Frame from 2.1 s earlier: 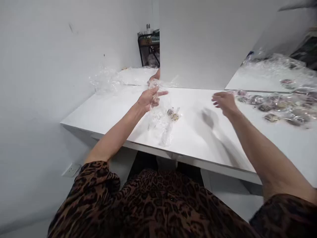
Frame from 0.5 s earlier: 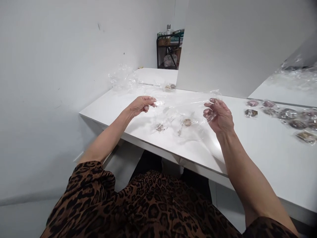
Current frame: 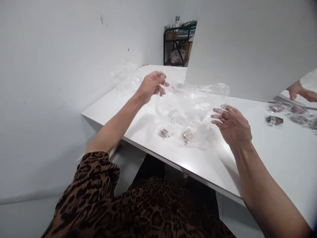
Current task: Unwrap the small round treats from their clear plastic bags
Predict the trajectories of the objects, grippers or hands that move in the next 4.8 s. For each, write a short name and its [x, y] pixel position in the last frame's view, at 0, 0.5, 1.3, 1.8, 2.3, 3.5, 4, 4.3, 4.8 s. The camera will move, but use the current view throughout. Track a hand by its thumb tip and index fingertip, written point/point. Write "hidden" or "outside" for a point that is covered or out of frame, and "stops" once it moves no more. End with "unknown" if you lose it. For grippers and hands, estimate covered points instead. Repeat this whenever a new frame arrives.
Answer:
clear plastic bag: [193, 109] [150, 78] [146, 79] [146, 79] [146, 79] hidden hidden hidden hidden
clear plastic bag: [176, 86] [176, 86] [176, 86] [176, 86] [177, 86] [189, 117] [186, 118] [199, 123] [204, 126]
small reddish-brown treat: [163, 134] [163, 134] [219, 133] [269, 133] hidden hidden hidden hidden hidden
golden round treat: [188, 136] [181, 127] [238, 133] [273, 137] hidden hidden hidden hidden hidden
brown round treat: [181, 86] [181, 86] [181, 86] [181, 86] [180, 85] [203, 113] [179, 114] [190, 118] [196, 122]
pale yellow round treat: [176, 87] [176, 87] [176, 87] [176, 87] hidden [193, 117] [187, 116] [199, 121] [205, 123]
left hand: [169, 75]/[166, 80] [155, 84]/[142, 79] [211, 118]/[214, 127] [240, 123]/[233, 127] [176, 91]/[176, 85] [178, 118]/[175, 110] [149, 109]/[149, 104] [170, 111]/[169, 105] [199, 118]/[191, 116]
right hand: [227, 110]/[222, 107] [186, 131]/[184, 123] [212, 124]/[210, 125] [268, 121]/[270, 126] [263, 111]/[273, 110] [200, 118]/[207, 121] [222, 120]/[228, 124] [237, 119]/[245, 125] [248, 114]/[247, 121]

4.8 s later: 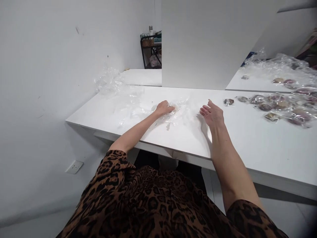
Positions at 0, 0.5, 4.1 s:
brown round treat: [171, 110] [176, 113] [176, 116]
left hand: [175, 108]/[169, 107] [177, 102]/[175, 110] [164, 68]/[180, 77]
right hand: [207, 98]/[208, 103] [176, 116]/[182, 115] [194, 106]/[185, 108]

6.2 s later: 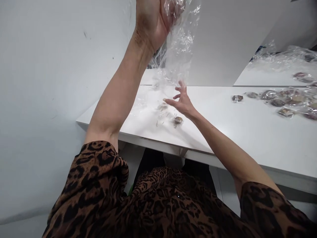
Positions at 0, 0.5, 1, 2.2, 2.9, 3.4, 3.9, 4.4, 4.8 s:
clear plastic bag: hidden [172, 70] [107, 70] [111, 96] stops
clear plastic bag: hidden hidden [156, 85] [175, 99] [187, 117] [198, 136] [202, 131] [196, 129] [201, 127]
right hand: [165, 98]/[174, 82] [173, 67]/[176, 74] [166, 86]/[169, 84] [179, 95]/[181, 94] [191, 139]/[185, 138] [193, 146]/[189, 149] [220, 120]/[226, 115] [205, 115]/[209, 119] [228, 114]/[231, 113]

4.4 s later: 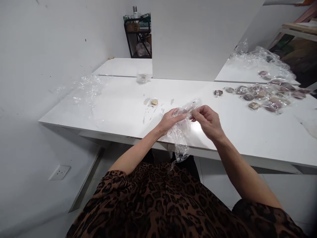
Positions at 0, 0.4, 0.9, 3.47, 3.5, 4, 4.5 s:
clear plastic bag: [183, 126] [187, 123] [188, 134] [108, 82] [105, 84] [97, 96] [97, 96]
brown round treat: [165, 116] [165, 116] [165, 116] [165, 116] [165, 116] [159, 112] hidden
pink round treat: [182, 120] [181, 119] [179, 121] [166, 108] [166, 108] [164, 104] hidden
dark purple round treat: [192, 117] [192, 117] [186, 128] [180, 114] [180, 114] hidden hidden
left hand: [185, 113]/[181, 109] [177, 112]/[174, 116] [184, 111]/[173, 116] [65, 50]/[77, 59] [69, 59]/[78, 68] [157, 101]/[153, 96] unknown
right hand: [192, 111]/[196, 114] [211, 110]/[214, 108] [193, 118]/[193, 116] [172, 111]/[177, 102] [171, 113]/[175, 103] [157, 116]/[158, 104] [205, 109]/[207, 101]

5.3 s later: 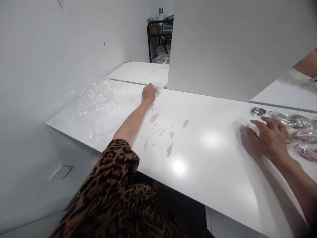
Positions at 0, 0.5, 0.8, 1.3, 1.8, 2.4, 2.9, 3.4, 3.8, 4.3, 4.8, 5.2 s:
clear plastic bag: [158, 89] [185, 129] [182, 134] [191, 133] [191, 135] [183, 131] [173, 119] [173, 147] [174, 128] [169, 132] [173, 151] [176, 155]
golden-brown round treat: hidden hidden hidden [189, 132] [188, 136] [174, 126] [175, 135] [176, 145] [174, 143] [171, 143] [173, 144] [175, 139]
grayish round treat: hidden hidden hidden [177, 128] [177, 128] [164, 115] [177, 117] [176, 116] [175, 114] [172, 114] [182, 133] [179, 126]
left hand: [154, 90]/[156, 89] [179, 120]/[178, 123] [175, 123]/[174, 127] [180, 129]/[180, 127] [187, 130]/[181, 115] [161, 114]/[162, 118] [176, 118]/[176, 120] unknown
right hand: [247, 128]/[243, 123] [189, 125]/[195, 128] [193, 129]/[196, 133] [209, 128]/[214, 132] [211, 133]/[215, 135] [204, 130]/[213, 133] [174, 135]/[180, 129] [182, 134]/[184, 133] [175, 132]/[186, 126] [175, 130]/[182, 128] [175, 125]/[181, 129] [174, 130]/[179, 133]

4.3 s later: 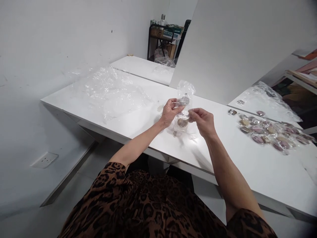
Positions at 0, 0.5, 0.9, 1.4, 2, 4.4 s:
clear plastic bag: [184, 112] [186, 127] [187, 130] [196, 124] [194, 128] hidden
golden-brown round treat: [182, 122] [184, 123] [184, 120] [183, 118] [185, 125] [195, 128]
grayish round treat: [184, 101] [189, 116] [186, 112] [182, 108] hidden hidden
left hand: [185, 106]/[179, 102] [184, 105]/[180, 109] [187, 108]/[188, 115] [179, 104]/[188, 109] [193, 115]/[190, 115] [195, 110]/[189, 98]
right hand: [188, 111]/[189, 113] [192, 105]/[191, 112] [187, 111]/[187, 117] [214, 106]/[211, 113] [215, 101]/[213, 108] unknown

